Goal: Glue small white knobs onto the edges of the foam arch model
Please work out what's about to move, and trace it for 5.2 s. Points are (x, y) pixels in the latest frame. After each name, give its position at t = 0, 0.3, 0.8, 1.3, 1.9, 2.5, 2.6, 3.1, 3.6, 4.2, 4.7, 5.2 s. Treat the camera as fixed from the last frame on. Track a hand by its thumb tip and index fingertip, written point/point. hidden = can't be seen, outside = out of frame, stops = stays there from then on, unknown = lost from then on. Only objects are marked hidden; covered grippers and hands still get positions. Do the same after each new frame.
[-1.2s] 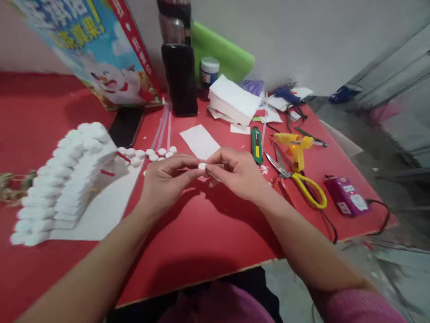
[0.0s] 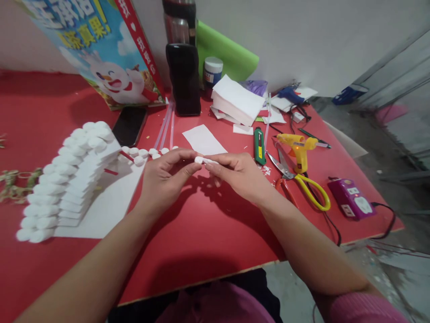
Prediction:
small white paper-wrapped knob: (200, 161) (200, 160) (200, 161) (200, 164) (200, 166) (200, 162) (200, 162) (202, 165) (200, 163) (203, 168) stops
left hand: (202, 162)/(199, 159) (204, 163)/(202, 159) (204, 165)/(197, 160) (206, 166)/(206, 158) (210, 168)/(200, 167) (203, 163)/(206, 161) (203, 165)/(207, 162) (205, 167)/(209, 164) (206, 165)/(205, 162) (212, 174)/(205, 170) (211, 176)/(202, 173) (213, 174)/(207, 171)
right hand: (203, 164)/(195, 165) (207, 163)/(206, 170) (207, 163)/(202, 168) (208, 168)/(203, 177) (209, 169)/(199, 174) (209, 148)/(203, 163) (212, 144)/(202, 163) (203, 166)/(201, 170) (209, 166)/(208, 170) (211, 170)/(207, 176) (211, 172)/(206, 179) (206, 170)/(207, 176)

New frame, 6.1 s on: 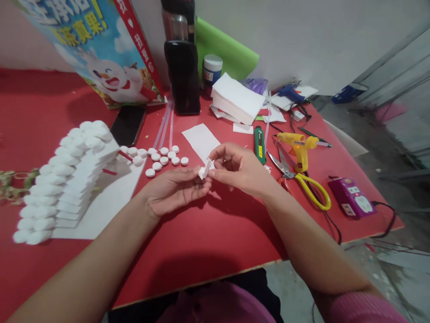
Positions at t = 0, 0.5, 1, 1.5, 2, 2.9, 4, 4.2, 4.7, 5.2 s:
small white paper-wrapped knob: (204, 171) (208, 174) (207, 179) (207, 169) (205, 165) (204, 165) (200, 165) (201, 166) (204, 162) (199, 161)
left hand: (204, 172)/(206, 170) (211, 175)/(209, 178) (212, 176)/(209, 185) (211, 170)/(208, 174) (210, 164)/(209, 165) (208, 161)/(205, 167) (210, 168)/(200, 167) (214, 172)/(202, 169) (211, 165)/(208, 164) (195, 160)/(198, 159)
right hand: (209, 175)/(210, 163) (215, 176)/(209, 174) (223, 175)/(215, 180) (210, 173)/(211, 172) (208, 168)/(211, 176) (206, 174)/(211, 172) (207, 169)/(206, 176) (207, 169)/(206, 176) (206, 162)/(211, 167) (304, 151)/(307, 168)

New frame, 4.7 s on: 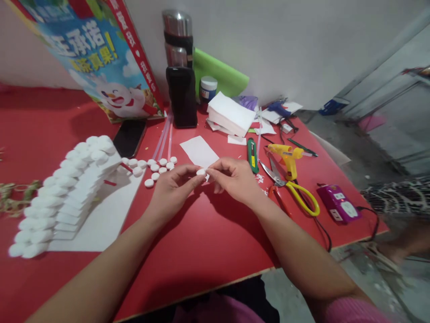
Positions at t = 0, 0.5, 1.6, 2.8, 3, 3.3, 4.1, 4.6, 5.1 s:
small white paper-wrapped knob: (201, 173) (197, 172) (186, 165) stops
yellow hot glue gun: (287, 155) (287, 155) (243, 159) (227, 175) (226, 177) (226, 178) (232, 175) (228, 176) (228, 178)
left hand: (208, 176)/(205, 175) (193, 171)/(196, 170) (191, 164)/(187, 168) (193, 166)/(190, 171) (195, 168)/(193, 172) (194, 168)/(193, 172) (193, 167)/(190, 171) (193, 170)/(192, 169) (195, 169)/(193, 169)
right hand: (203, 173)/(208, 178) (290, 162)/(295, 178) (234, 165)/(230, 179) (216, 183)/(226, 203) (215, 184)/(227, 205) (214, 185)/(225, 205) (220, 182)/(231, 207) (217, 183)/(229, 206) (215, 185)/(226, 205)

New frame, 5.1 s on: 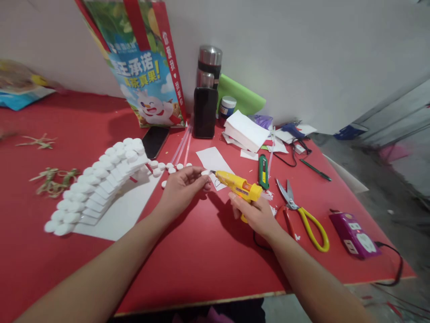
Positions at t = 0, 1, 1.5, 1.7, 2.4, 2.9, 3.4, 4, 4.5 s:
small white paper-wrapped knob: (205, 173) (203, 172) (205, 173) (205, 173) (203, 173) (203, 173) (205, 173) (211, 176) (212, 179)
yellow hot glue gun: (241, 188) (243, 191) (242, 191) (239, 192) (244, 190) (242, 191) (247, 188) (320, 180) (311, 184)
left hand: (211, 176)/(208, 176) (202, 172)/(205, 171) (204, 174)/(205, 173) (204, 173)/(204, 171) (203, 173)/(203, 174) (202, 173)/(206, 172) (202, 174)/(204, 173) (211, 177)/(209, 179) (217, 180)/(214, 182)
right hand: (229, 193)/(236, 215) (231, 197)/(240, 220) (230, 197)/(238, 218) (226, 198)/(237, 218) (232, 196)/(240, 217) (230, 197)/(240, 218) (234, 193)/(244, 216) (304, 180)/(303, 187) (316, 202)/(321, 207)

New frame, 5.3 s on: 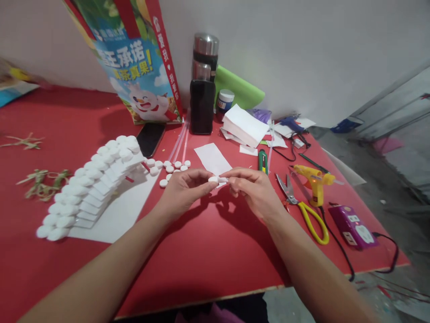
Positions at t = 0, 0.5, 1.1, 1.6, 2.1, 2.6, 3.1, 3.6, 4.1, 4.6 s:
small white paper-wrapped knob: (214, 180) (213, 178) (213, 177) (212, 178) (207, 173) (208, 177) (209, 179) (207, 175) (215, 177) (214, 180)
left hand: (219, 182)/(217, 182) (221, 180)/(216, 179) (221, 180)/(213, 179) (221, 181)/(212, 178) (216, 177)/(205, 174) (215, 182)/(205, 178) (214, 181)/(206, 184) (211, 177)/(208, 174) (221, 181)/(217, 171) (222, 183)/(219, 179)
right hand: (228, 181)/(223, 179) (226, 179)/(221, 181) (223, 181)/(217, 184) (224, 183)/(213, 182) (222, 190)/(205, 172) (223, 191)/(204, 178) (221, 192)/(203, 181) (213, 196)/(205, 177) (229, 179)/(217, 174) (224, 189)/(212, 179)

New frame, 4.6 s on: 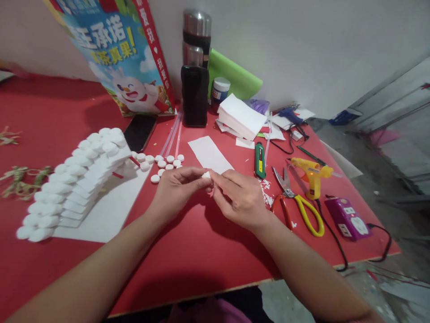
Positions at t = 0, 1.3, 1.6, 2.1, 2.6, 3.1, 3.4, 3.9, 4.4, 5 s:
small white paper-wrapped knob: (206, 176) (204, 174) (205, 177) (206, 177) (204, 169) (210, 175) (210, 175) (216, 182) (216, 186) (219, 188)
scissors with red and yellow handles: (292, 199) (292, 199) (292, 199) (292, 199) (291, 201) (291, 203) (289, 206) (263, 213) (240, 207) (241, 210)
left hand: (214, 179)/(212, 175) (211, 177)/(205, 177) (217, 182)/(205, 180) (212, 172)/(207, 177) (204, 173)/(203, 166) (209, 176)/(208, 171) (209, 178)/(208, 173) (218, 185)/(210, 178) (220, 190)/(213, 181) (224, 194)/(218, 187)
right hand: (217, 184)/(204, 175) (217, 179)/(204, 176) (219, 183)/(203, 177) (215, 185)/(204, 173) (246, 179)/(243, 167) (287, 214)/(295, 195) (294, 219)/(295, 206) (247, 224)/(260, 197) (227, 223)/(237, 197) (228, 219)/(237, 198)

